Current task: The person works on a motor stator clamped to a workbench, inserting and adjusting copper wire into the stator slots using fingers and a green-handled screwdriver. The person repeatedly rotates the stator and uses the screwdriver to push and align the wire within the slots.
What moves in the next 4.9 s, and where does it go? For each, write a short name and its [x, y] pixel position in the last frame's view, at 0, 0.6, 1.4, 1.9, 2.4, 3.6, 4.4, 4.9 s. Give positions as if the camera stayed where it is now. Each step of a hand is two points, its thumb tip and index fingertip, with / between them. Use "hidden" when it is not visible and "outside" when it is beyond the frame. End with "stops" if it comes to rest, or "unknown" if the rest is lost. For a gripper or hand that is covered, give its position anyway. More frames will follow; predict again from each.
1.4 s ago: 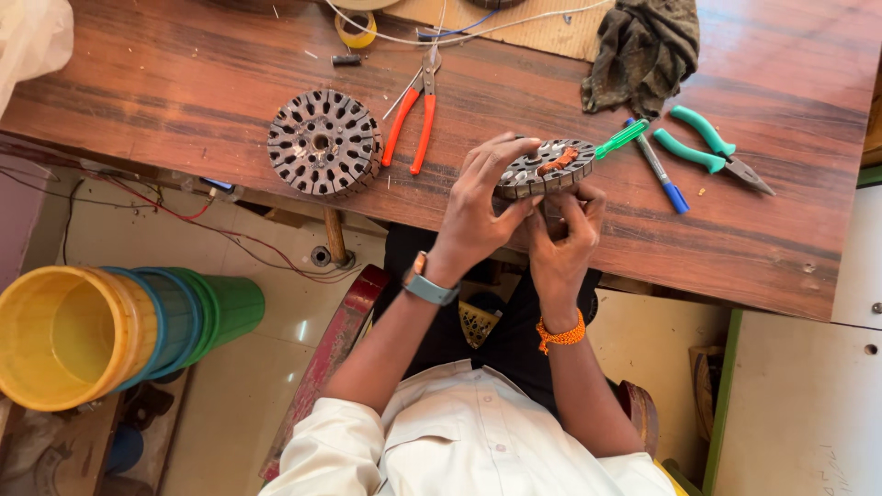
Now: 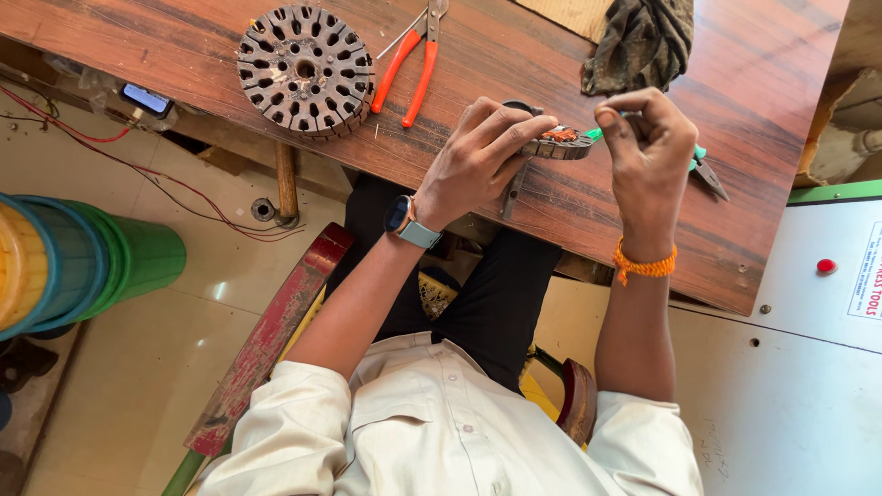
thin copper wire: [586, 121] [567, 89] [546, 182] [587, 128] [574, 95] [580, 177] [581, 112] [570, 110]
left hand: [529, 155]/[552, 117] [570, 117]/[538, 9] [557, 175]/[580, 87] [541, 159]/[557, 117] [582, 119]/[578, 105] [554, 154]/[569, 106] [536, 160]/[559, 112] [564, 116]/[571, 114]
right hand: [597, 106]/[601, 107] [573, 55]/[579, 57] [531, 198]/[532, 195] [597, 124]/[606, 130] [573, 82]/[587, 86] [585, 191]/[587, 187] [595, 85]/[595, 89] [575, 83]/[589, 89]

